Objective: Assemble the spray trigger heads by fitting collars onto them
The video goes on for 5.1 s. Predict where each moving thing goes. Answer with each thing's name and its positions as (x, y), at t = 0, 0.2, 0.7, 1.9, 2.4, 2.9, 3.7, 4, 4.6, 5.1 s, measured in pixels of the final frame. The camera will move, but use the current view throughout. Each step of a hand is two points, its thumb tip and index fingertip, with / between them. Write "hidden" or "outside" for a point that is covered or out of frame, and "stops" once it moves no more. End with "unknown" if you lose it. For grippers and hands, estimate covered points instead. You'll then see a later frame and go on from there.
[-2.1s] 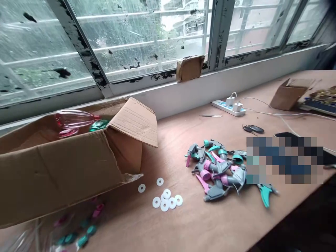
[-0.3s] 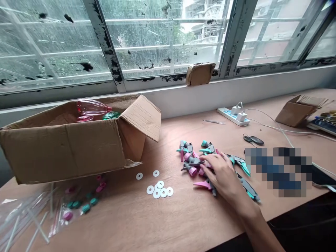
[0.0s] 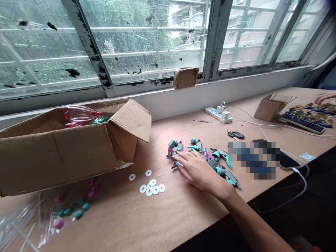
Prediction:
pink and grey spray trigger head: (177, 164) (173, 157) (178, 151) (144, 219) (158, 229) (166, 229) (164, 230) (164, 233) (167, 235) (166, 237)
white ring washer: (162, 188) (162, 188) (162, 188) (162, 188) (163, 194) (162, 200) (161, 204) (161, 205) hidden hidden
right hand: (182, 167)/(172, 159) (183, 171)/(177, 163) (184, 156)/(178, 154) (166, 203)/(161, 202) (171, 198)/(171, 202) (175, 207)/(168, 206) (173, 219)/(164, 223) (173, 218)/(167, 222) (175, 219)/(168, 220) (173, 225)/(170, 222)

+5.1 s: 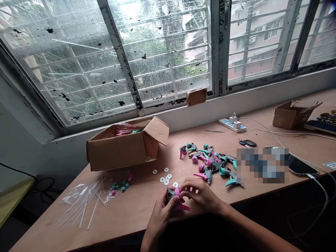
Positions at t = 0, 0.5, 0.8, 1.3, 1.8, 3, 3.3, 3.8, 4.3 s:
pink and grey spray trigger head: (176, 200) (177, 203) (176, 203) (177, 204) (172, 189) (186, 191) (189, 188) (176, 181) (164, 181)
left hand: (180, 195)/(180, 194) (180, 197)/(182, 201) (179, 196)/(181, 200) (181, 197)/(182, 202) (170, 190)/(167, 178) (182, 185)/(179, 177) (198, 207)/(193, 179) (177, 182)/(174, 177) (163, 180)/(159, 178)
right hand: (181, 194)/(180, 195) (181, 197)/(181, 199) (182, 197)/(179, 198) (183, 200)/(181, 199) (194, 179)/(186, 176) (192, 197)/(181, 195) (193, 186)/(185, 184) (200, 181)/(197, 166) (183, 203)/(175, 192)

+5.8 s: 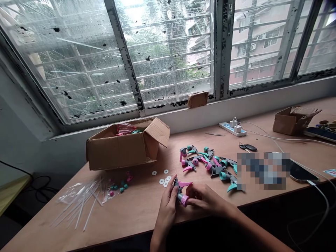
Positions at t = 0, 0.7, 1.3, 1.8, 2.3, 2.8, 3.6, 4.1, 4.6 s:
pink and grey spray trigger head: (180, 193) (182, 187) (184, 191) (182, 190) (183, 190) (183, 189) (185, 172) stops
left hand: (178, 186)/(178, 175) (187, 192)/(183, 176) (186, 199)/(186, 178) (185, 195)/(185, 177) (184, 197)/(183, 176) (181, 196)/(181, 176) (194, 200)/(195, 184) (196, 202)/(195, 189) (195, 200)/(196, 190)
right hand: (186, 203)/(188, 201) (187, 193)/(183, 195) (187, 195)/(181, 192) (188, 196)/(183, 190) (187, 197)/(181, 197) (188, 194)/(181, 192) (196, 179)/(191, 170) (200, 177)/(201, 166) (206, 179)/(196, 169)

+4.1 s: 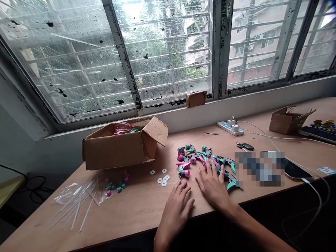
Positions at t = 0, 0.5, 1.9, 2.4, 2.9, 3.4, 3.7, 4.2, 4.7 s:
pink and grey spray trigger head: (212, 167) (208, 167) (154, 180) (165, 184) (168, 184) (172, 182) (169, 182) stops
white ring washer: (164, 183) (164, 183) hidden (175, 193) (181, 180) (183, 181) hidden hidden hidden
left hand: (194, 201)/(193, 188) (193, 199)/(195, 189) (153, 180)/(152, 179) (163, 180)/(162, 177) (168, 179)/(164, 176) (172, 180)/(166, 179) (168, 181)/(162, 178) stops
right hand: (198, 176)/(199, 165) (204, 178)/(194, 168) (167, 204)/(160, 189) (177, 196)/(175, 194) (182, 180)/(180, 184) (184, 182)/(181, 183) (183, 187)/(174, 182) (182, 188)/(175, 184) (182, 189)/(174, 187)

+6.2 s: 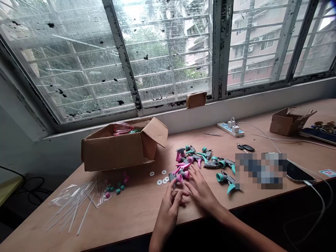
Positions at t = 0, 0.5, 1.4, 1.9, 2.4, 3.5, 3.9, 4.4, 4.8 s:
teal and grey spray trigger head: (229, 181) (235, 182) (195, 183) (185, 193) (176, 187) (174, 189) (159, 190) (167, 190) (173, 191)
white ring washer: hidden hidden hidden hidden hidden hidden (174, 191) (180, 202) (182, 194)
left hand: (182, 190)/(179, 177) (185, 193)/(184, 182) (195, 203)/(188, 180) (189, 198)/(184, 182) (179, 186)/(177, 179) (176, 189)/(171, 183) (164, 184)/(162, 182) (169, 187)/(166, 182) (174, 188)/(172, 182)
right hand: (187, 180)/(185, 168) (217, 176)/(206, 170) (192, 180)/(190, 176) (187, 201)/(178, 182) (182, 203)/(175, 185) (183, 208)/(173, 192) (180, 212)/(173, 196) (182, 204)/(181, 202) (185, 194)/(181, 194)

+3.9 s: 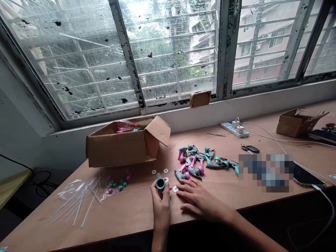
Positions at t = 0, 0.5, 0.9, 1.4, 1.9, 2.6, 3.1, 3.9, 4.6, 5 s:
teal and grey spray trigger head: (161, 188) (169, 188) (175, 189) (181, 191) (181, 191) (181, 191) (181, 190) (188, 174) (194, 181) (194, 181)
white ring washer: (175, 189) (181, 200) (184, 193) (187, 188) (185, 188) hidden hidden hidden hidden hidden
left hand: (166, 182)/(164, 180) (171, 185)/(168, 180) (176, 186)/(174, 180) (183, 192)/(184, 183) (183, 192)/(183, 183) (182, 192)/(184, 184) (182, 192)/(184, 182) (187, 192)/(182, 177) (189, 194)/(191, 188) (187, 192)/(188, 185)
right hand: (181, 210)/(175, 194) (184, 202)/(182, 200) (187, 193)/(183, 192) (190, 190)/(187, 188) (191, 189)/(185, 189) (191, 190)/(183, 188) (191, 189)/(182, 186) (199, 176)/(196, 174) (217, 169)/(214, 161) (219, 170)/(213, 163)

